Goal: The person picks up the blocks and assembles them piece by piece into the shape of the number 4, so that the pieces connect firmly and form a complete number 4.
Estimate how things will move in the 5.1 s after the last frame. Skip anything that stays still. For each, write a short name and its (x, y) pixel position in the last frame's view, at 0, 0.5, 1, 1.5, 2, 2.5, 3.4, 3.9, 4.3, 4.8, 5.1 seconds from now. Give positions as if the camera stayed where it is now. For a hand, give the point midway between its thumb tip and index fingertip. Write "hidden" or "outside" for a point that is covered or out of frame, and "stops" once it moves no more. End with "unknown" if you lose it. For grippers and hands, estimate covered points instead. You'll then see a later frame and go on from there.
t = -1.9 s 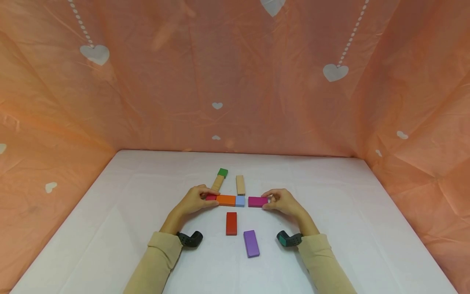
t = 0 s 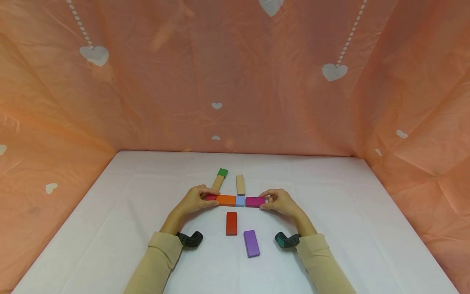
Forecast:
right hand: (258, 203) (257, 203) (256, 203) (256, 203) (256, 197) (252, 191) (243, 184) (239, 180) stops

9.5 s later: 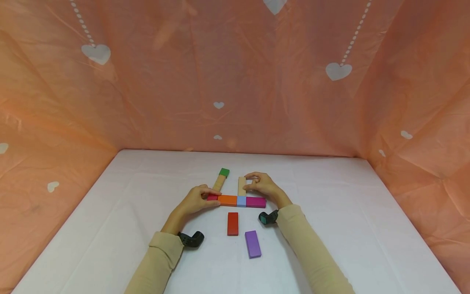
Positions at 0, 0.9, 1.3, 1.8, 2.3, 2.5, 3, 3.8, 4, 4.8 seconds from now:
right hand: (241, 183) (242, 181) (244, 179) (243, 182) (244, 186) (244, 188) (244, 192) (242, 200) (241, 202) (237, 213)

